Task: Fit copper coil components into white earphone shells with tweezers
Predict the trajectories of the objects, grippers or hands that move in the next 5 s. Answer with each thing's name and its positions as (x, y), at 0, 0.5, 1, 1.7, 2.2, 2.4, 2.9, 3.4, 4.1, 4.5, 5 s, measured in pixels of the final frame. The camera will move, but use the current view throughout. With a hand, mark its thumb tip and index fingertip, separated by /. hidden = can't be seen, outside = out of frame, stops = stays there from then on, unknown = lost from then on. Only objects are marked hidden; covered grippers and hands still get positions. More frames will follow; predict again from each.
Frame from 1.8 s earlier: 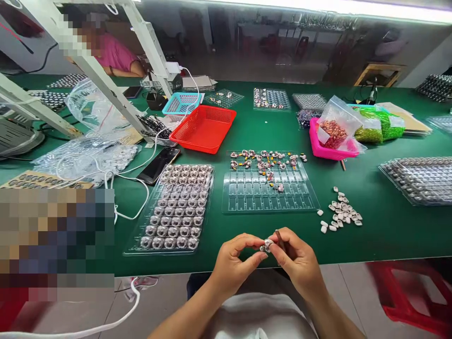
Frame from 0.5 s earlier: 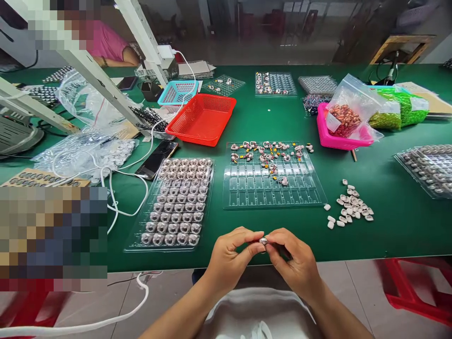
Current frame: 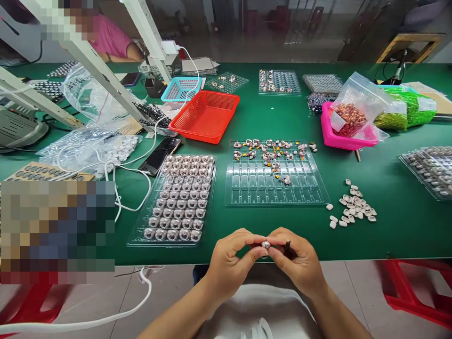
white clip earphone body: (266, 245) (269, 243) (268, 244) (267, 244) (265, 244) (266, 251) (262, 260) (267, 253) (269, 267) (261, 237) (266, 238)
metal tweezers: (287, 249) (293, 240) (292, 243) (289, 251) (286, 257) (287, 255) (284, 259) (285, 253) (278, 272) (282, 245) (283, 244)
left hand: (266, 248)/(270, 245) (269, 248)/(273, 244) (269, 248)/(272, 243) (265, 248)/(272, 244) (264, 247)/(271, 247) (267, 253)/(269, 253) (268, 268)/(262, 258) (262, 255)/(259, 249) (276, 269)/(269, 265) (268, 237)/(265, 231) (266, 241)/(268, 231)
right hand: (270, 249)/(266, 247) (273, 247)/(271, 243) (270, 247)/(270, 243) (269, 248)/(268, 244) (271, 250)/(264, 247) (272, 255)/(266, 255) (266, 264)/(266, 268) (274, 251)/(266, 249) (275, 255)/(260, 260) (271, 246)/(275, 239) (275, 240)/(271, 236)

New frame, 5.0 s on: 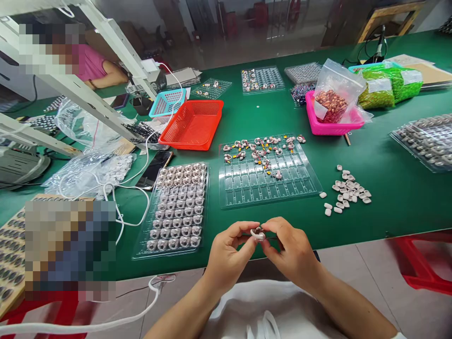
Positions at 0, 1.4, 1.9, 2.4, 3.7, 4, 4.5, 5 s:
metal tweezers: (274, 238) (273, 238) (272, 239) (273, 244) (270, 231) (269, 227) (265, 228) (264, 229)
left hand: (258, 237)/(260, 228) (255, 237)/(259, 228) (262, 238)/(264, 238) (263, 238)/(263, 239) (262, 235)/(257, 232) (259, 239)/(258, 233) (255, 240)/(259, 237) (255, 241)/(258, 237)
right hand: (267, 236)/(262, 232) (263, 239)/(263, 242) (262, 242)/(262, 246) (265, 247)/(258, 247) (263, 238)/(265, 244) (260, 235)/(261, 240) (257, 233)/(261, 242) (258, 234)/(257, 242)

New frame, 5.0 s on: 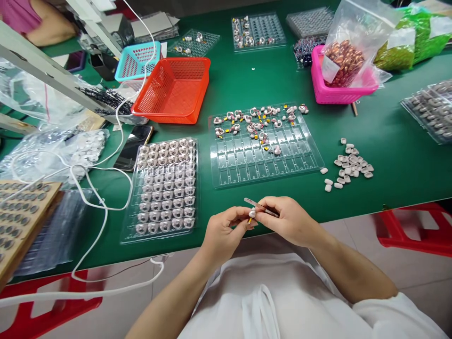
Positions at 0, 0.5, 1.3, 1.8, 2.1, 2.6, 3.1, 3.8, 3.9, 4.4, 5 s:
white clip earphone body: (252, 215) (250, 214) (249, 222) (248, 224) (246, 220) (244, 217) (243, 217) (245, 218) (245, 218) stops
metal tweezers: (262, 208) (269, 224) (253, 243) (283, 223) (304, 208) (295, 223) (293, 223) (290, 218) (291, 217) (284, 210) (268, 211)
left hand: (252, 220)/(255, 216) (253, 222)/(252, 217) (249, 222)/(254, 223) (254, 222)/(254, 220) (249, 215)/(249, 213) (247, 214)/(245, 210) (247, 214)/(244, 209) (247, 215)/(247, 211) (247, 215)/(248, 212) (250, 217)/(249, 216) (252, 217)/(252, 211)
right hand: (255, 214)/(255, 221) (260, 224)/(252, 226) (260, 229)/(253, 231) (273, 225)/(256, 225) (303, 209)/(279, 199) (290, 227)/(282, 220) (284, 225)/(276, 221) (283, 222)/(275, 220) (283, 222)/(275, 220) (274, 213)/(260, 212) (251, 219)/(254, 216)

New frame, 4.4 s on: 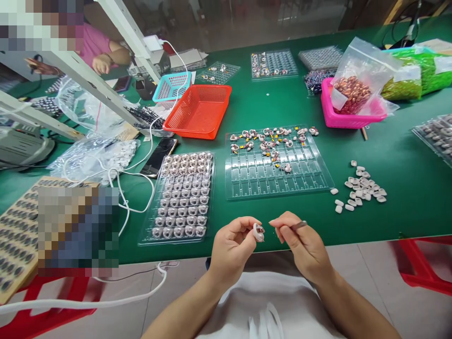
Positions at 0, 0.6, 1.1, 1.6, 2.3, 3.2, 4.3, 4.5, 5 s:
white clip earphone body: (258, 233) (260, 233) (265, 235) (268, 239) (261, 234) (264, 236) (264, 241) (266, 240) (260, 237)
metal tweezers: (295, 227) (279, 226) (283, 226) (284, 231) (284, 226) (285, 228) (281, 227) (284, 227) (292, 226)
left hand: (261, 230)/(261, 229) (264, 231)/(264, 225) (265, 234)/(267, 225) (269, 239)/(273, 231) (265, 229)/(267, 228) (265, 232)/(261, 225) (267, 238)/(266, 233) (269, 240)/(268, 234) (264, 234)/(264, 233)
right hand: (285, 229)/(272, 227) (262, 233)/(265, 230) (266, 231)/(270, 232) (269, 236)/(276, 234) (269, 237)/(269, 239) (269, 232)/(271, 239) (269, 238)/(269, 237) (270, 235)/(270, 235) (283, 228)/(271, 233)

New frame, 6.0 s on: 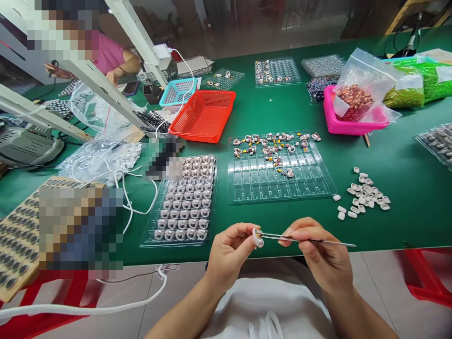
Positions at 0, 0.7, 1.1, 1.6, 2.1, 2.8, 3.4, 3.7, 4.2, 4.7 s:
white clip earphone body: (258, 238) (260, 246) (262, 243) (263, 247) (277, 242) (280, 224) (274, 220) (262, 227) (250, 232) (259, 231)
metal tweezers: (307, 240) (313, 244) (311, 234) (318, 247) (302, 270) (368, 200) (342, 208) (292, 228) (277, 227) (285, 224)
small white earphone shell cap: hidden hidden hidden hidden hidden hidden (329, 202) (272, 229) (254, 231) (262, 228)
left hand: (261, 235)/(260, 231) (263, 241)/(263, 238) (263, 241)/(264, 236) (266, 244)/(265, 241) (281, 240)/(278, 239) (281, 222)/(281, 226) (277, 218)/(277, 221) (263, 223)/(265, 221) (253, 227)/(255, 226) (257, 230)/(260, 223)
right hand: (303, 244)/(295, 239) (307, 251)/(295, 251) (305, 240)/(296, 237) (308, 254)/(295, 256) (309, 287)/(300, 289) (368, 199)/(356, 198) (333, 205)/(328, 205) (276, 232)/(272, 232) (259, 232)/(252, 225) (265, 229)/(261, 221)

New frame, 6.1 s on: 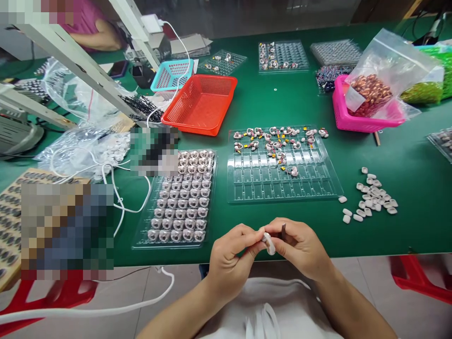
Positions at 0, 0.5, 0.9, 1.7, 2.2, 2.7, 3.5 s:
white clip earphone body: (269, 244) (261, 250) (261, 256) (287, 249) (285, 247) (273, 244) (256, 238)
metal tweezers: (283, 232) (280, 245) (276, 247) (292, 235) (299, 234) (287, 231) (268, 252)
small white earphone shell cap: (269, 241) (262, 245) (262, 250) (278, 248) (278, 247) (265, 244) (260, 236)
left hand: (261, 245)/(271, 235) (260, 246)/(263, 239) (265, 249)/(259, 232) (288, 280)/(272, 223) (292, 265)/(282, 224) (278, 260)/(270, 222) (254, 231)/(252, 238)
right hand: (267, 239)/(259, 239) (267, 246)/(261, 242) (267, 254)/(257, 250) (281, 253)/(266, 247) (281, 254)/(274, 256) (264, 247)/(259, 249) (263, 239)/(256, 225)

